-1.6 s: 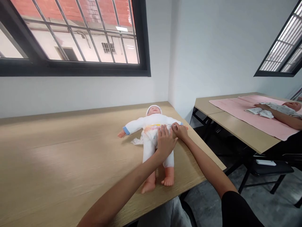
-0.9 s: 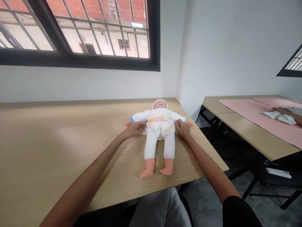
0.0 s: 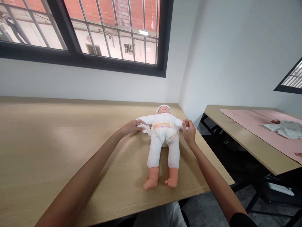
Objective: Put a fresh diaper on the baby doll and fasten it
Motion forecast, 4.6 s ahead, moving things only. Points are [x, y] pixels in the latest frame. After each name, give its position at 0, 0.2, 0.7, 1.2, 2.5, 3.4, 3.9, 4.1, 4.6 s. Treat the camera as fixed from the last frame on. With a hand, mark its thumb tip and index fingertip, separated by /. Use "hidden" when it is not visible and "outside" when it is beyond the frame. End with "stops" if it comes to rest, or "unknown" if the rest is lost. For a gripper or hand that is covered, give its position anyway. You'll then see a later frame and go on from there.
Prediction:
left hand: [147, 129]/[148, 126] [145, 128]/[147, 124] [142, 128]/[145, 124] [145, 126]/[145, 122] [146, 123]/[145, 119] [149, 130]/[148, 123] [149, 130]/[150, 120] [148, 128]/[149, 120] [152, 128]/[151, 119]
right hand: [184, 123]/[182, 122] [152, 126]/[155, 125] [156, 124]/[155, 120] [148, 130]/[149, 131] [150, 124]/[149, 125] [152, 125]/[153, 127] [152, 125]/[152, 127] [154, 123]/[151, 121] [159, 123]/[151, 119]

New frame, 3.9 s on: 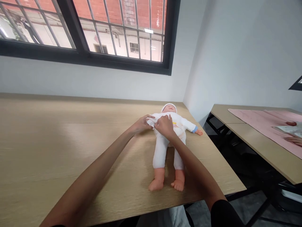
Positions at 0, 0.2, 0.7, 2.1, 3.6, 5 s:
left hand: [154, 128]/[155, 119] [154, 127]/[154, 118] [157, 126]/[156, 117] [165, 129]/[164, 119] [166, 130]/[170, 129] [166, 132]/[171, 129]
right hand: [157, 124]/[157, 126] [159, 121]/[156, 120] [165, 122]/[156, 118] [170, 122]/[171, 128] [176, 123]/[174, 117] [180, 127]/[178, 125]

